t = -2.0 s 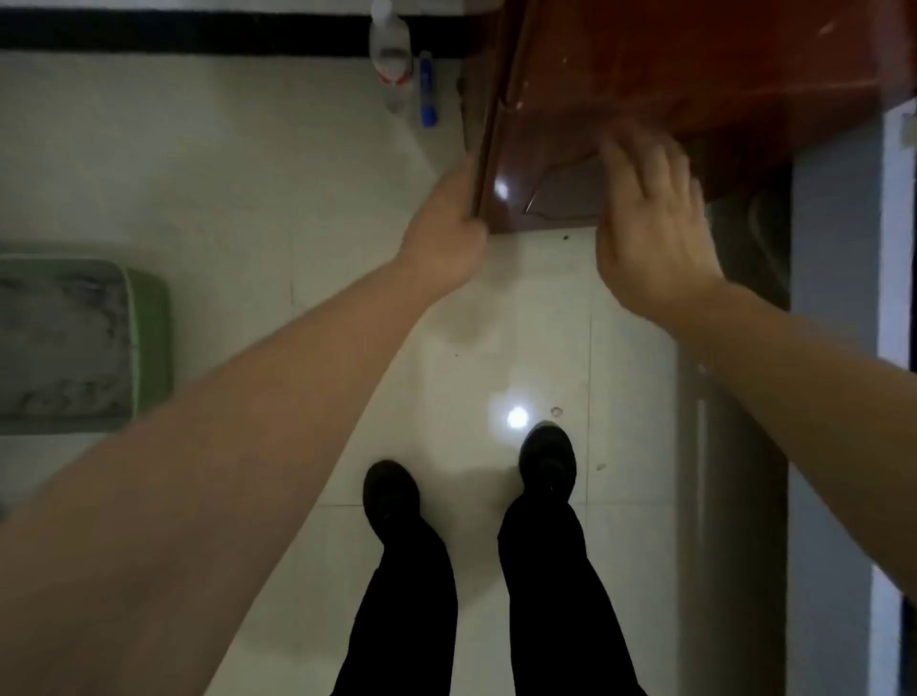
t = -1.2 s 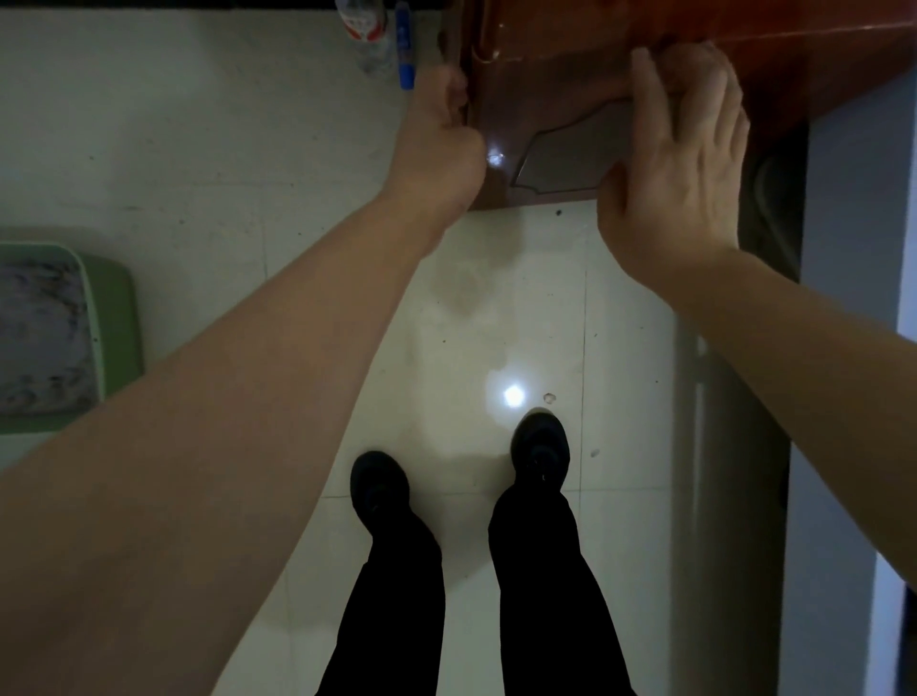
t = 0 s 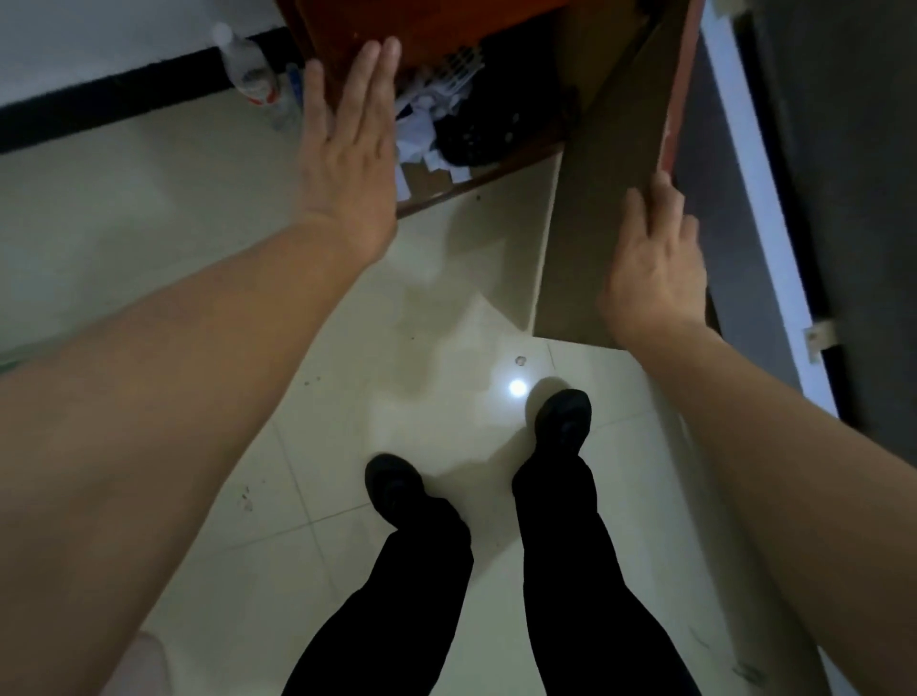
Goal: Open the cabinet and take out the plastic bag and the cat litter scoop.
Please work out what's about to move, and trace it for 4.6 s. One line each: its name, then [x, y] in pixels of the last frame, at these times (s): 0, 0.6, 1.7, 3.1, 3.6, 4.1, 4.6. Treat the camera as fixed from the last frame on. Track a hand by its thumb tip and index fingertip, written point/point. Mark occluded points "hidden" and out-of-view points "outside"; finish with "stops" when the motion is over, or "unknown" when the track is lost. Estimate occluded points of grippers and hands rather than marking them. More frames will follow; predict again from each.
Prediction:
red-brown wooden cabinet door: [616, 194] [698, 172] hidden hidden hidden hidden hidden
white slotted litter scoop: [447, 76] [447, 76] [447, 76] [434, 93] [309, 227] [215, 439] [259, 455]
translucent plastic bag with red print: hidden hidden [396, 46] [371, 90] [340, 270] [270, 445] [294, 465]
left hand: [371, 192]/[386, 74] [369, 171]/[356, 33] [403, 202]/[394, 168] [408, 161]/[396, 137] [310, 287]/[300, 289] [250, 459]/[253, 466] [242, 439]/[237, 441]
right hand: [628, 265]/[645, 185] [714, 265]/[766, 171] [445, 116]/[456, 120] [410, 123]/[424, 83] [334, 218]/[338, 204] [302, 420]/[285, 393] [314, 391]/[292, 371]

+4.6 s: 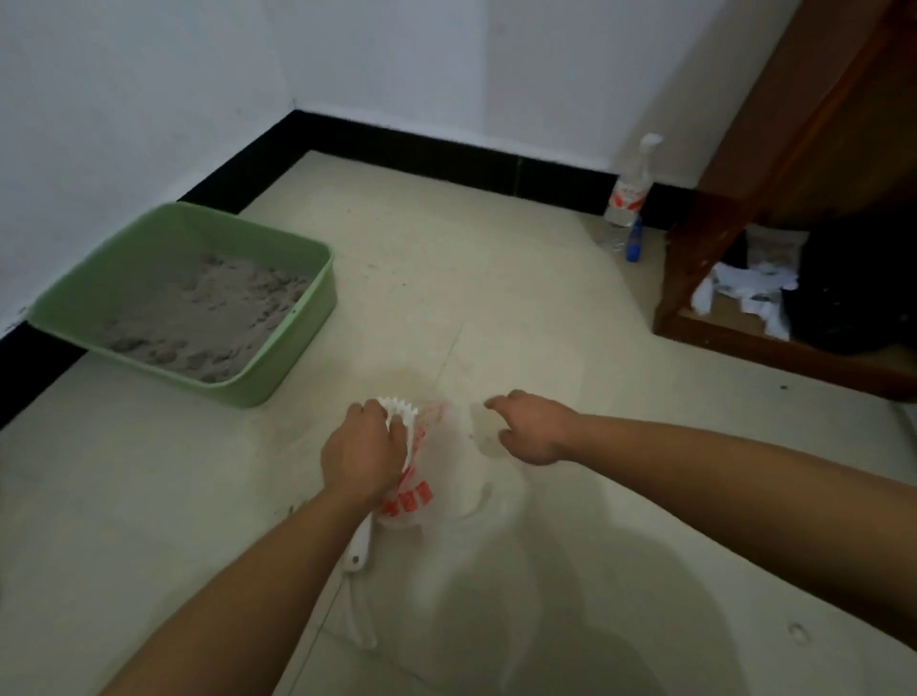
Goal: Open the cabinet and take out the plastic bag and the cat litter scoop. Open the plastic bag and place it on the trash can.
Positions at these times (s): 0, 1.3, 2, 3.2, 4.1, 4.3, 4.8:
red-brown wooden cabinet door: hidden outside outside [686, 308] hidden hidden hidden
white slotted litter scoop: [384, 452] hidden hidden [371, 457] [316, 318] [214, 315] [134, 447]
translucent plastic bag with red print: [437, 474] [437, 474] [437, 474] [437, 474] [274, 418] [215, 464] outside
left hand: [394, 412]/[379, 416] outside [889, 125]/[839, 115] [321, 441]/[320, 433] [254, 440]/[253, 459] [185, 454]/[194, 476] outside
right hand: [503, 430]/[488, 398] outside outside [401, 429]/[403, 420] [350, 311]/[345, 320] [251, 314]/[259, 320] [183, 459]/[183, 445]

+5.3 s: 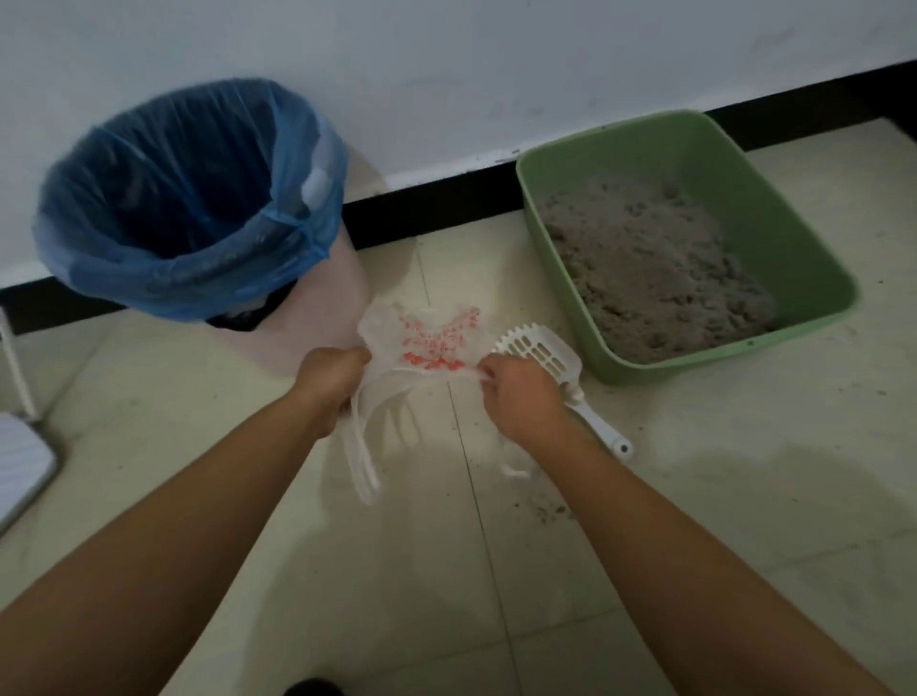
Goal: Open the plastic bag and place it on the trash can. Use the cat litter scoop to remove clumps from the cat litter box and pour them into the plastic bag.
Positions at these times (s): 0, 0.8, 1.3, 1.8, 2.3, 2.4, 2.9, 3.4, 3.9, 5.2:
white slotted litter scoop: [552, 370] [552, 370] [552, 370] [552, 370] [552, 370] [552, 370] [552, 370] [552, 370] [552, 370] [562, 238]
translucent plastic bag with red print: [427, 359] [516, 351] [484, 324] [483, 334] [473, 367] [472, 369] [448, 395] [458, 409] [471, 418] [462, 405]
left hand: [369, 353]/[374, 367] [468, 308]/[455, 339] [465, 322]/[468, 326] [410, 354]/[405, 350] [438, 321]/[460, 302] [432, 352]/[455, 333] [428, 373]/[450, 353] [411, 468]/[426, 361] [433, 439]/[449, 390] [433, 446]/[407, 377]
right hand: [485, 376]/[481, 368] [542, 336]/[532, 355] [515, 327]/[501, 344] [588, 295]/[565, 316] [521, 327]/[519, 348] [512, 333]/[523, 341] [495, 396]/[482, 409] [538, 476]/[509, 357] [502, 443]/[513, 385] [574, 261]/[566, 274]

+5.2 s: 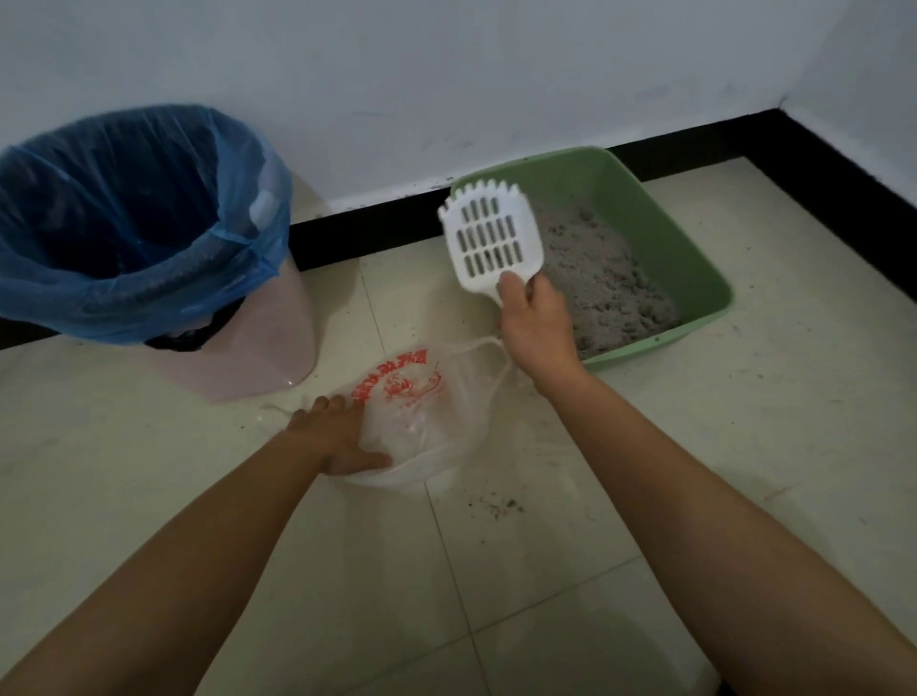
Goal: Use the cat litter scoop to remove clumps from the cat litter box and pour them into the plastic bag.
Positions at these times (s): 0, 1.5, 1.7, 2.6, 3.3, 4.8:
white slotted litter scoop: [496, 254] [671, 298] [649, 303] [572, 292] [558, 322] [548, 304]
translucent plastic bag with red print: [415, 413] [409, 389] [409, 389] [409, 389] [409, 389] [398, 422]
green litter box: [595, 258] [563, 293] [564, 290] [568, 289] stops
left hand: [389, 457]/[359, 393] [479, 311]/[473, 323] [480, 312]/[474, 324] [478, 306]/[476, 322] [472, 310]/[479, 326] [379, 366]/[382, 359]
right hand: [508, 273]/[502, 286] [666, 311]/[690, 302] [639, 315]/[669, 308] [575, 322]/[574, 316] [566, 344]/[555, 340] [563, 323]/[557, 322]

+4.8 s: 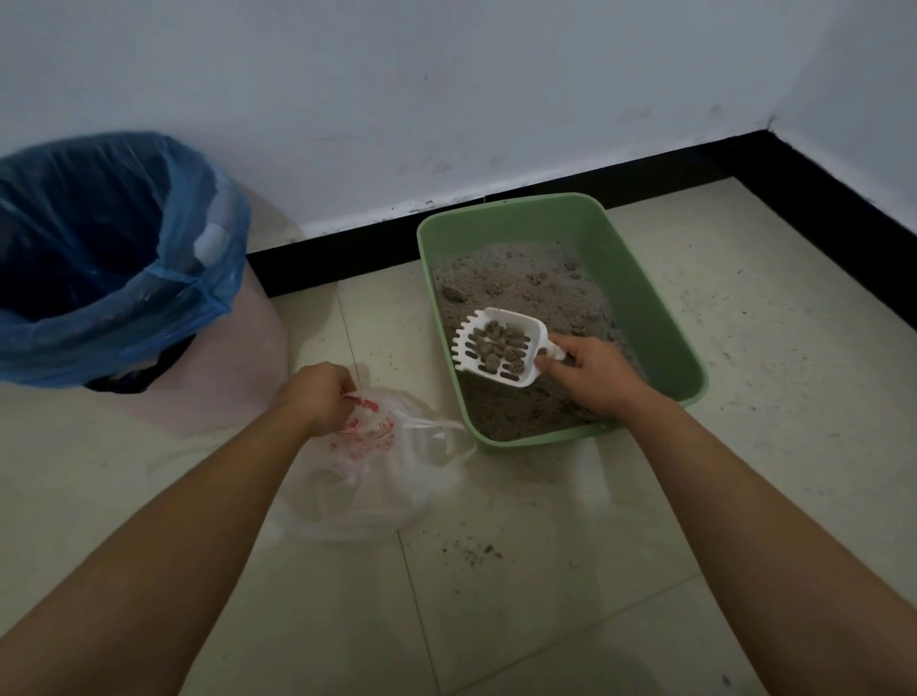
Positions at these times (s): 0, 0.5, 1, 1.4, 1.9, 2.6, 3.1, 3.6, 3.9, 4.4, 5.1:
white slotted litter scoop: [512, 347] [449, 322] [372, 419] [444, 296] [639, 320] [583, 344] [593, 345] [541, 363] [527, 355] [527, 353] [518, 365]
translucent plastic bag with red print: [365, 462] [346, 466] [356, 474] [353, 473] [364, 446] stops
left hand: [348, 399]/[352, 391] [319, 408]/[311, 414] [310, 433]/[301, 439] [340, 378]/[318, 373] [452, 334]/[442, 338] [447, 334]/[440, 334] [447, 335]/[444, 342] [445, 336]/[440, 341] [445, 336]/[444, 329] stops
right hand: [540, 356]/[536, 353] [479, 332]/[484, 325] [406, 419]/[373, 382] [472, 297]/[473, 279] [661, 321]/[668, 315] [604, 339]/[607, 343] [612, 335]/[628, 336] [559, 366]/[547, 356] [560, 365]/[550, 346] [559, 367]/[546, 348] [553, 373]/[538, 356]

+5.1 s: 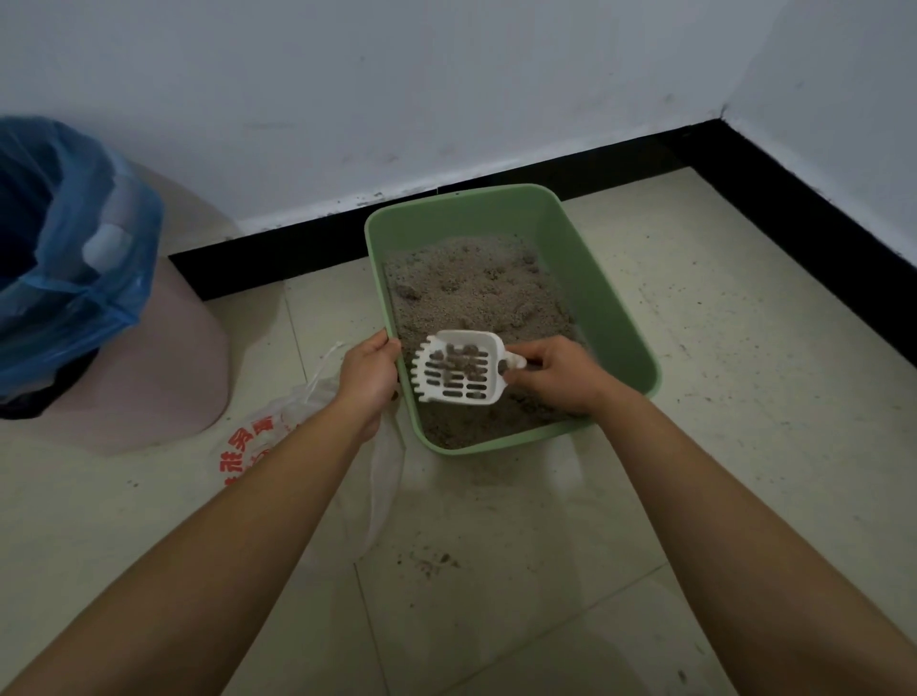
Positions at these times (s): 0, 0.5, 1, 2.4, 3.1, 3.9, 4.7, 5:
white slotted litter scoop: [471, 367] [465, 343] [446, 312] [567, 295] [514, 325] [479, 332] [460, 341] [463, 335]
translucent plastic bag with red print: [304, 466] [304, 466] [300, 487] [303, 459] stops
left hand: [393, 340]/[390, 330] [318, 329]/[340, 320] [288, 425]/[262, 365] [380, 328]/[363, 325] [388, 327]/[373, 311] [389, 328]/[375, 312] [387, 329]/[380, 315] [389, 328]/[387, 317]
right hand: [507, 374]/[492, 356] [498, 351]/[487, 336] [477, 331]/[474, 318] [599, 317]/[601, 304] [535, 319]/[541, 328] [504, 345]/[499, 329] [493, 356]/[485, 334] [494, 352]/[484, 333]

